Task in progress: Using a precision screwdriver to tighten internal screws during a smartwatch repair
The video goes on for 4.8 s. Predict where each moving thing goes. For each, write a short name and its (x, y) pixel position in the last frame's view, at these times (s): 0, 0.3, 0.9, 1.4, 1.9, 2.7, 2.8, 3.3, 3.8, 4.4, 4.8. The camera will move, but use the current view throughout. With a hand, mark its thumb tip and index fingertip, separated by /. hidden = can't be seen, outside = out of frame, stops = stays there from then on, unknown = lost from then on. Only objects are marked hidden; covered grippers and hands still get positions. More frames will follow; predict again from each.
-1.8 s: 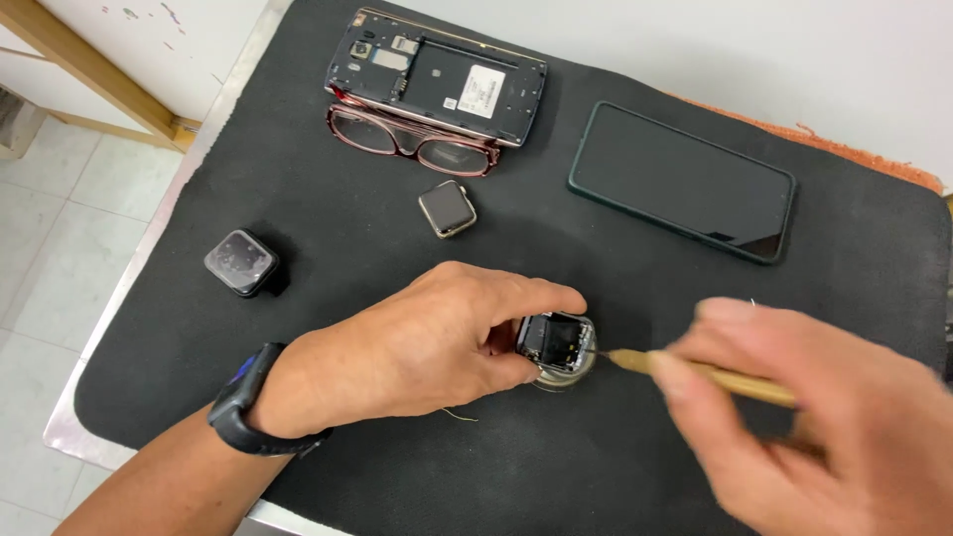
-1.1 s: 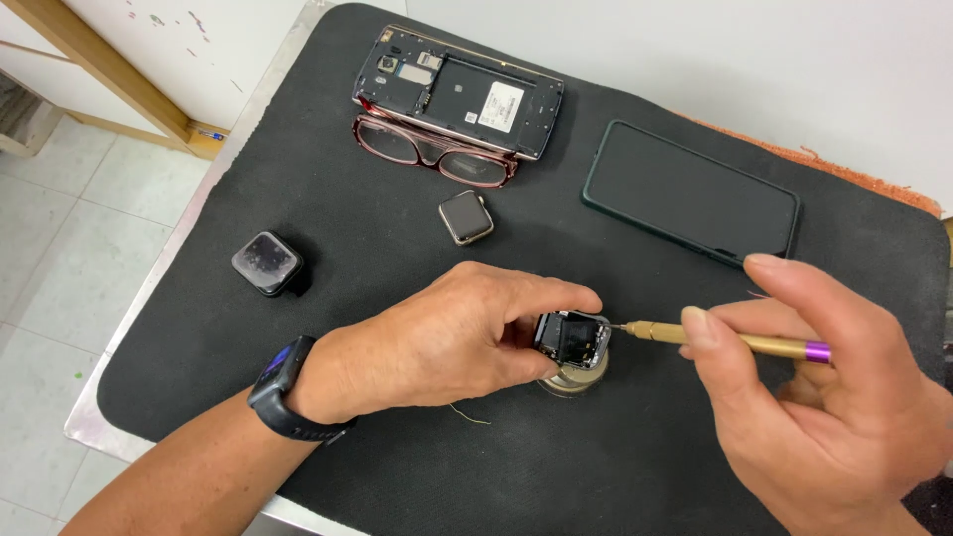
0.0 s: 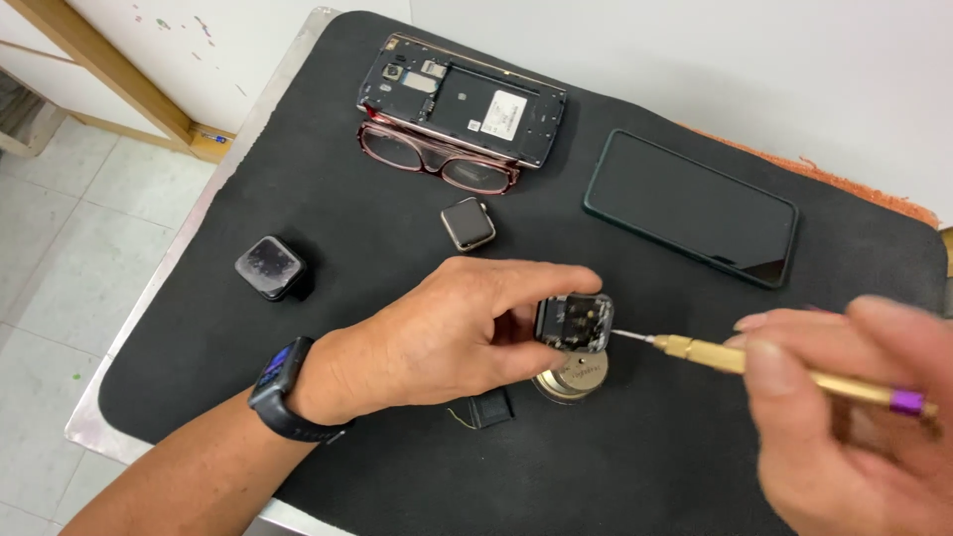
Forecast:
opened smartwatch case: (575, 323) (566, 348) (565, 351) (563, 351) (566, 362) (567, 364) (567, 364) (568, 364) (548, 383) stops
gold precision screwdriver: (774, 371) (718, 371) (695, 365) (692, 368) (642, 364) (629, 353) hidden hidden hidden hidden hidden
left hand: (556, 359)/(597, 283) (546, 379)/(594, 322) (546, 379)/(591, 333) (546, 379)/(597, 322) (554, 398)/(600, 354) (552, 402)/(597, 364) (552, 404)/(600, 355) (553, 403)/(601, 349) (524, 410)/(595, 372) (515, 417)/(579, 387) (522, 419)/(580, 386)
right hand: (763, 357)/(863, 299) (700, 356)/(721, 384) (684, 335)/(708, 319) (680, 339)/(693, 340) (666, 354)/(663, 344) (647, 342)/(626, 322) (642, 326)/(614, 323) (622, 314)/(614, 297) (591, 357)/(587, 344) (623, 394)/(558, 367) (591, 369)/(547, 356)

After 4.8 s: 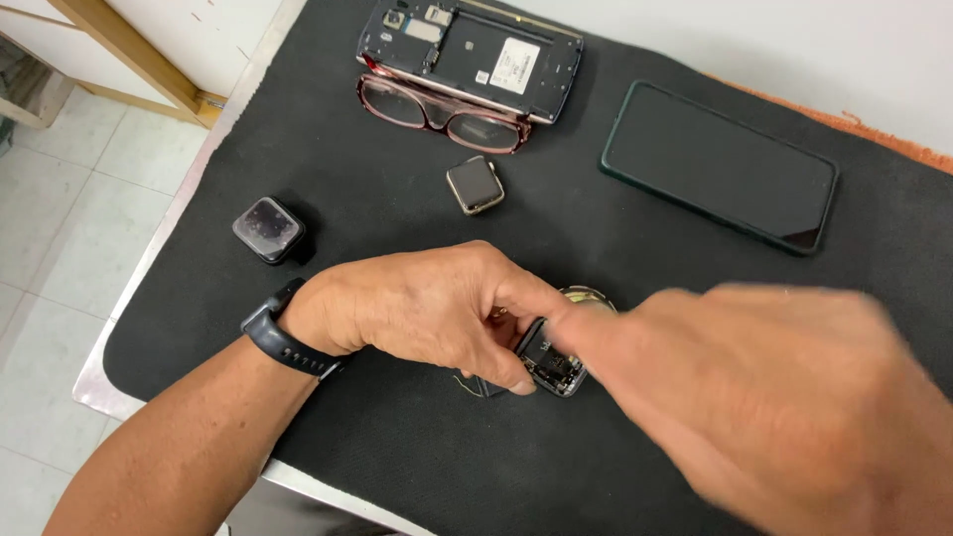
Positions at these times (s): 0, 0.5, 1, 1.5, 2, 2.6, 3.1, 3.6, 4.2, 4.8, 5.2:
opened smartwatch case: (552, 359) (550, 366) (555, 360) (553, 361) (554, 360) (556, 360) (548, 360) (552, 359) (550, 361) (555, 362) (537, 338)
left hand: (529, 392)/(592, 359) (528, 391)/(524, 375) (531, 396)/(602, 355) (527, 395)/(588, 368) (525, 392)/(603, 349) (529, 392)/(604, 344) (524, 391)/(599, 350) (526, 395)/(592, 366) (528, 396)/(598, 358) (528, 398)/(578, 368) (540, 361)/(570, 345)
right hand: (604, 340)/(556, 325) (649, 373)/(549, 330) (587, 320)/(580, 298) (601, 357)/(570, 327) (606, 349)/(566, 313) (609, 337)/(583, 313) (638, 379)/(568, 341) (632, 363)/(564, 333) (631, 378)/(562, 340) (625, 363)/(569, 318) (609, 339)/(572, 318)

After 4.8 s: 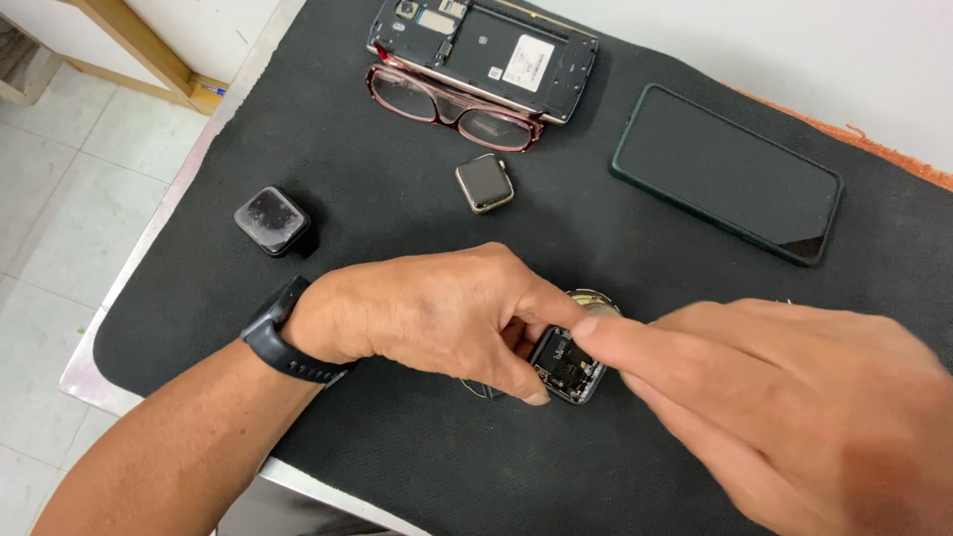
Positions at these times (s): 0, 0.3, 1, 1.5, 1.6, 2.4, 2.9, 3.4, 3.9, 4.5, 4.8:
opened smartwatch case: (569, 365) (550, 340) (560, 327) stops
gold precision screwdriver: hidden hidden (674, 340) (621, 338) (616, 335) hidden hidden hidden hidden hidden hidden
left hand: (541, 400)/(592, 371) (554, 363)/(584, 347) (569, 310)/(550, 331) (564, 315)/(561, 341) (564, 312)/(557, 342) (562, 312)/(526, 343) (559, 313)/(505, 329) (551, 312)/(502, 322) (549, 314)/(508, 326) (568, 323)/(579, 320) (571, 325)/(577, 320)
right hand: (646, 369)/(593, 321) (630, 344)/(597, 322) (677, 354)/(656, 294) (652, 353)/(619, 286) (647, 349)/(615, 288) (638, 338)/(604, 306) (634, 322)/(593, 281) (655, 365)/(590, 319) (639, 355)/(577, 315) (621, 334)/(607, 315) (647, 354)/(590, 331)

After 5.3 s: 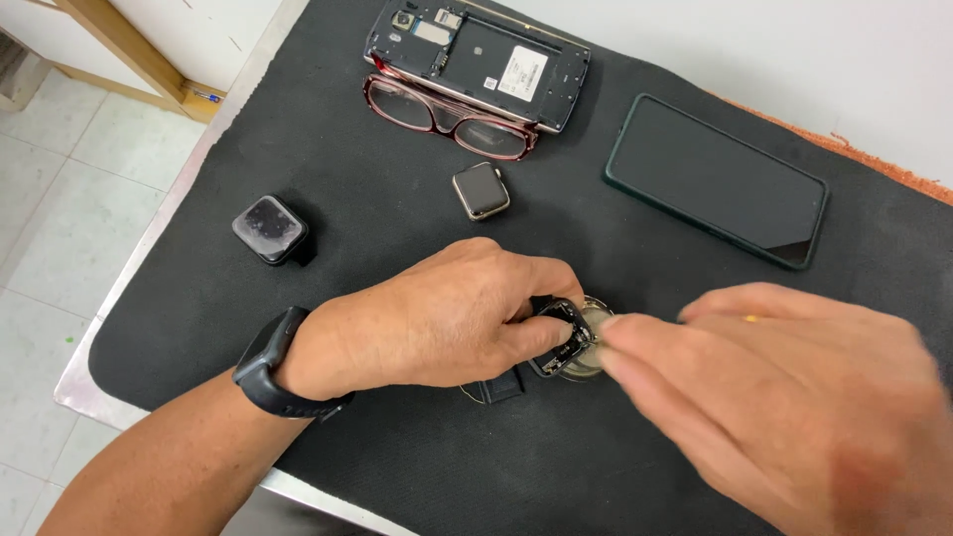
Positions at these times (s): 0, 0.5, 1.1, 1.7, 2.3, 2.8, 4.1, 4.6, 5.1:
right hand: (618, 348)/(616, 330) (658, 350)/(571, 309) (635, 317)/(604, 283) (646, 341)/(594, 295) (635, 342)/(592, 296) (636, 356)/(609, 301) (645, 349)/(611, 296) (654, 375)/(587, 317) (629, 355)/(653, 365)

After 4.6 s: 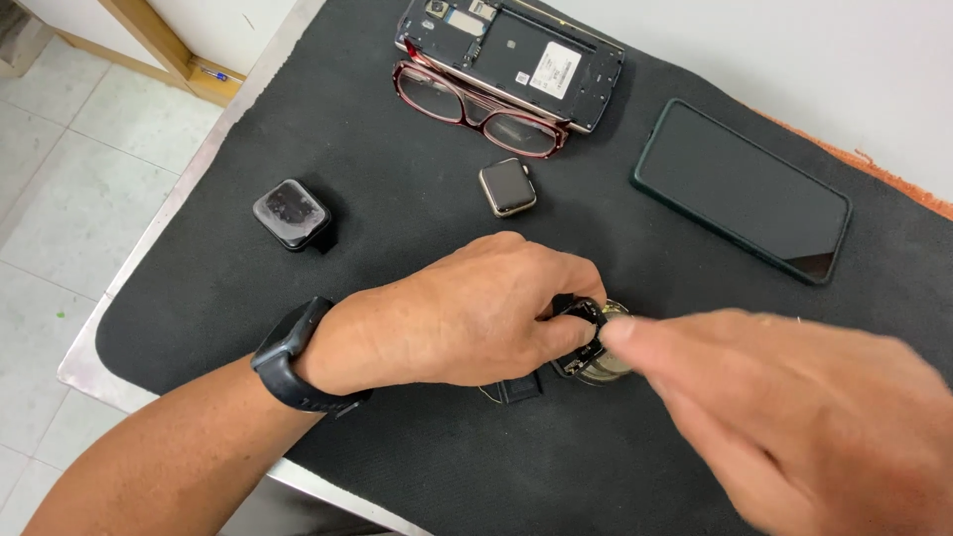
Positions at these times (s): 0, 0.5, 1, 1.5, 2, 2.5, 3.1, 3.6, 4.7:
opened smartwatch case: (579, 337) (582, 338) (580, 336) (579, 337) (580, 338) (584, 337) (598, 333) stops
gold precision screwdriver: (630, 348) (628, 348) (659, 351) (702, 355) (715, 352) (718, 343) (722, 332) (745, 317) (734, 335)
left hand: (579, 326)/(588, 331) (587, 326)/(591, 332) (568, 323)/(573, 339) (580, 328)/(572, 338) (582, 327)/(583, 335) (580, 325)/(552, 336) (608, 341)/(649, 295) (594, 365)/(635, 306) (585, 378)/(635, 330)
right hand: (684, 385)/(621, 323) (653, 363)/(676, 374) (680, 385)/(628, 324) (657, 334)/(668, 286) (664, 305)/(669, 288) (678, 326)/(656, 294) (688, 304)/(688, 269) (684, 299)/(694, 253) (671, 308)/(685, 300)

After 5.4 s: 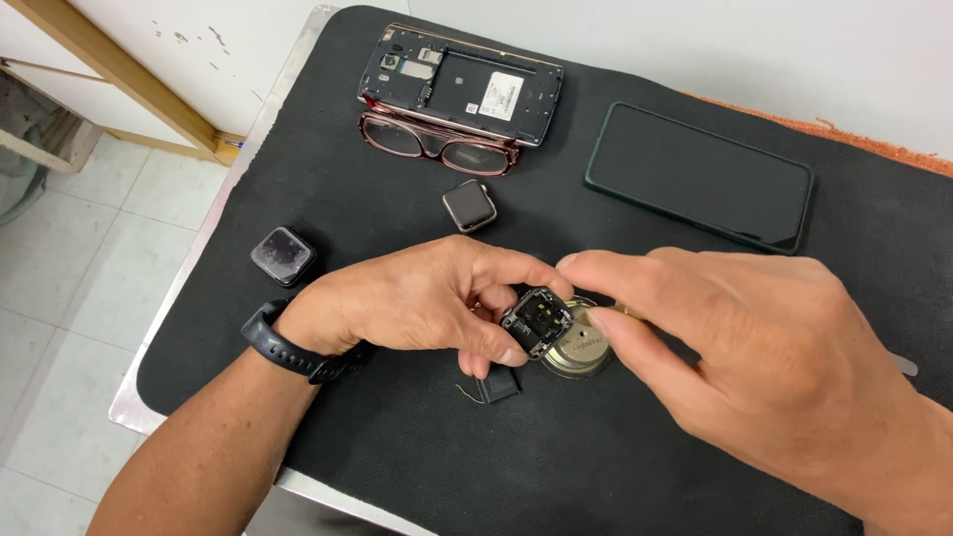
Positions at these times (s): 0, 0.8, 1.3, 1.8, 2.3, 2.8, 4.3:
left hand: (527, 363)/(581, 319) (524, 361)/(571, 322) (528, 360)/(565, 329) (533, 363)/(576, 322) (533, 364)/(564, 330) (536, 362)/(538, 337) (532, 355)/(586, 295)
right hand: (610, 301)/(580, 274) (607, 283)/(579, 274) (607, 285)/(573, 273) (626, 288)/(557, 268) (606, 281)/(557, 280) (617, 278)/(550, 273) (643, 244)/(606, 241)

